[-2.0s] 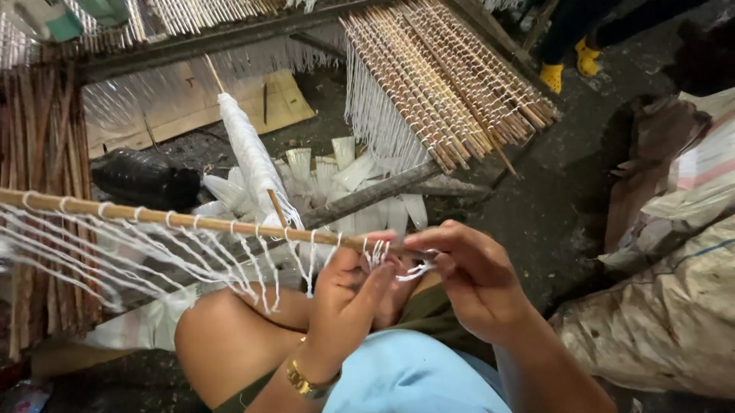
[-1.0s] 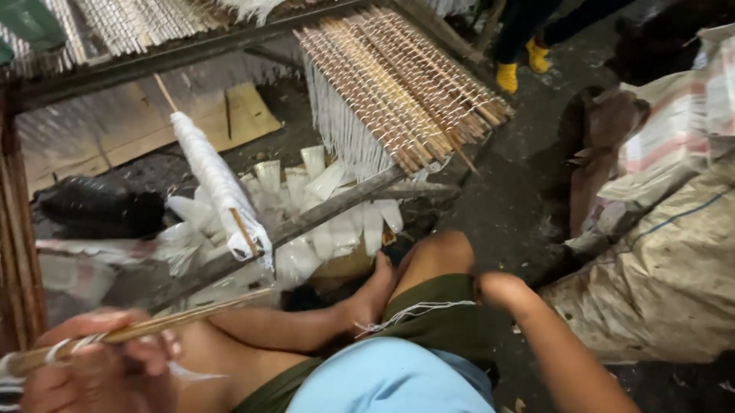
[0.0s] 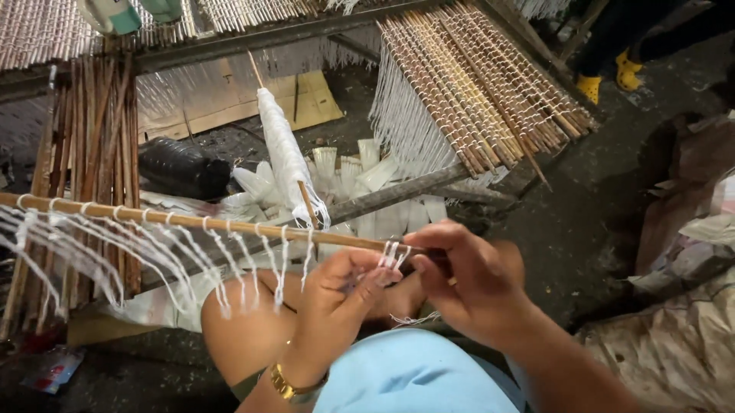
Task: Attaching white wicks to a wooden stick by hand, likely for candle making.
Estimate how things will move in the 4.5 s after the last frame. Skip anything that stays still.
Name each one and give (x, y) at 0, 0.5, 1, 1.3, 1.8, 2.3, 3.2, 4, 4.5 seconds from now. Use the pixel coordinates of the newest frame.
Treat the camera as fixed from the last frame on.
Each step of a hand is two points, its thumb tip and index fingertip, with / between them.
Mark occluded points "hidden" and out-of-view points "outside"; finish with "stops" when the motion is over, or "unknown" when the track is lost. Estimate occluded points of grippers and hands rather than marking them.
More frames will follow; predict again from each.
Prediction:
wooden stick with spaced hanging wicks: (195, 223) (194, 229) (185, 199) (316, 46) outside outside (404, 94) (408, 99) (408, 99)
left hand: (383, 272)/(386, 266) (357, 254)/(367, 244) (335, 244)/(355, 264) (329, 265)/(339, 286) (351, 286)/(357, 296) (354, 288)/(360, 296) (356, 290)/(359, 297) (354, 292)/(356, 297) (348, 293)/(352, 296)
right hand: (420, 264)/(414, 242) (428, 261)/(411, 245) (432, 252)/(412, 235) (544, 135)/(528, 109) outside (522, 26)/(502, 23) (447, 170)/(440, 161) (445, 144)/(449, 122) (534, 308)/(526, 310)

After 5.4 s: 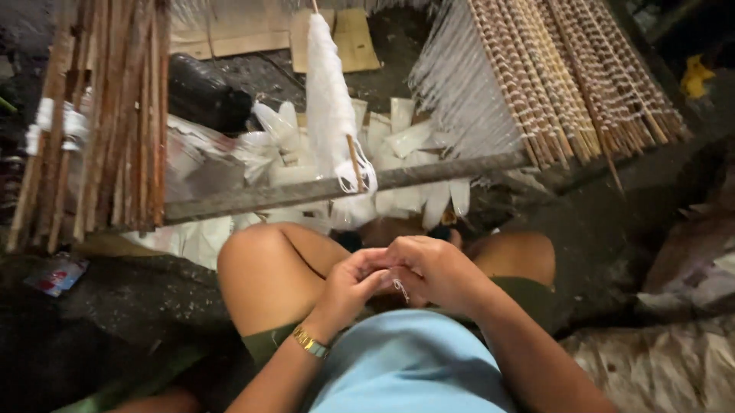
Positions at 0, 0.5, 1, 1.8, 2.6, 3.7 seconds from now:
few loose white wick strands: (400, 287) (343, 251) (340, 252) (209, 201) (351, 216) hidden
stick densely packed with white wicks: (330, 101) (324, 98) (518, 41) (455, 244) (446, 240) (458, 260)
left hand: (391, 273)/(392, 248) (346, 258)/(346, 252) (343, 252)/(348, 243) (183, 202)/(206, 179) (337, 244)/(337, 204) (376, 256)/(367, 225)
right hand: (393, 273)/(398, 269) (345, 146)/(331, 126) (614, 195)/(677, 143) (549, 263)/(535, 237) (552, 271)/(541, 252) (586, 285)/(576, 266)

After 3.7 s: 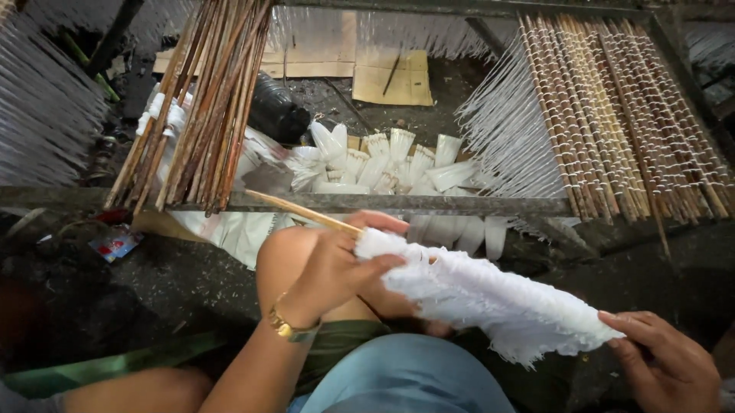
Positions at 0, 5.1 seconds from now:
left hand: (406, 261)/(403, 232) (427, 293)/(436, 288)

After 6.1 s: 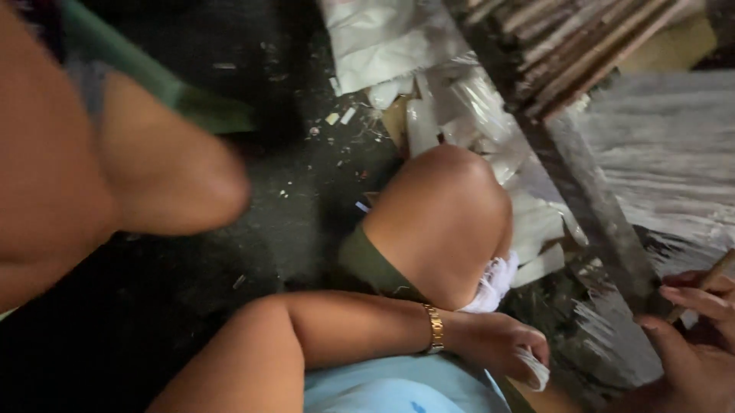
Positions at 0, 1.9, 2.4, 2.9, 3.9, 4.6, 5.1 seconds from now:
stick densely packed with white wicks: (672, 155) (659, 154) (663, 164) (666, 173) (729, 115) stops
small bunch of white wicks: (494, 289) (495, 281) hidden hidden (501, 295) outside outside
left hand: (534, 383)/(541, 372) (539, 367)/(544, 365) unknown
right hand: (637, 312)/(668, 292) (680, 303)/(680, 269) unknown

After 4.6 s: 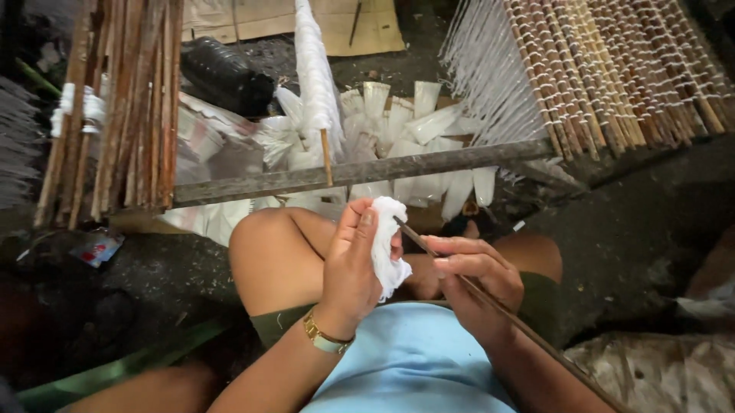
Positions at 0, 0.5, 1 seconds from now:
small bunch of white wicks: (387, 247) (399, 239) (366, 248)
single thin brown wooden stick: (511, 319) (512, 305) (509, 224)
left hand: (369, 211)/(378, 209) (384, 231)/(389, 219) (278, 213)/(316, 209)
right hand: (439, 264)/(438, 272) (433, 261)/(439, 270) (566, 223)/(560, 233)

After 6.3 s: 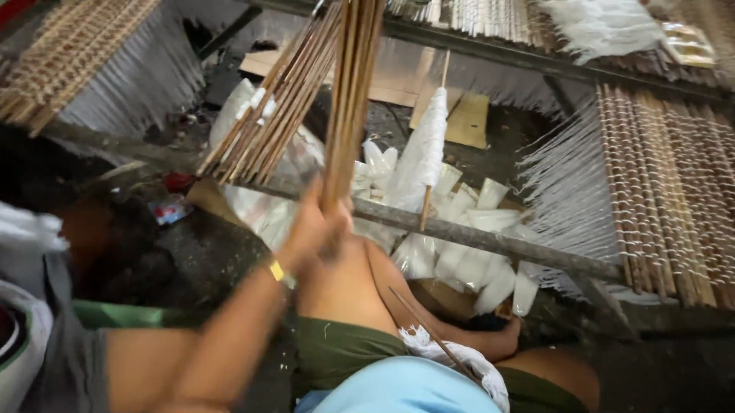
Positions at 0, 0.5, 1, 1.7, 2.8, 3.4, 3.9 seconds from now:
small bunch of white wicks: (459, 358) (459, 358) (459, 358) (459, 358) (486, 332) (526, 327) (485, 326)
single thin brown wooden stick: (442, 344) (442, 344) (445, 352) (448, 361) (523, 313) (507, 284) (465, 277)
bundle of bare wooden sticks: (350, 103) (596, 217) (633, 231) (711, 187) (667, 211) stops
left hand: (354, 210)/(345, 195) (432, 362)/(444, 320) (405, 288)/(435, 302) (419, 342)/(421, 331) (423, 285)/(434, 280) (409, 237)/(433, 233) (492, 303)/(499, 305)

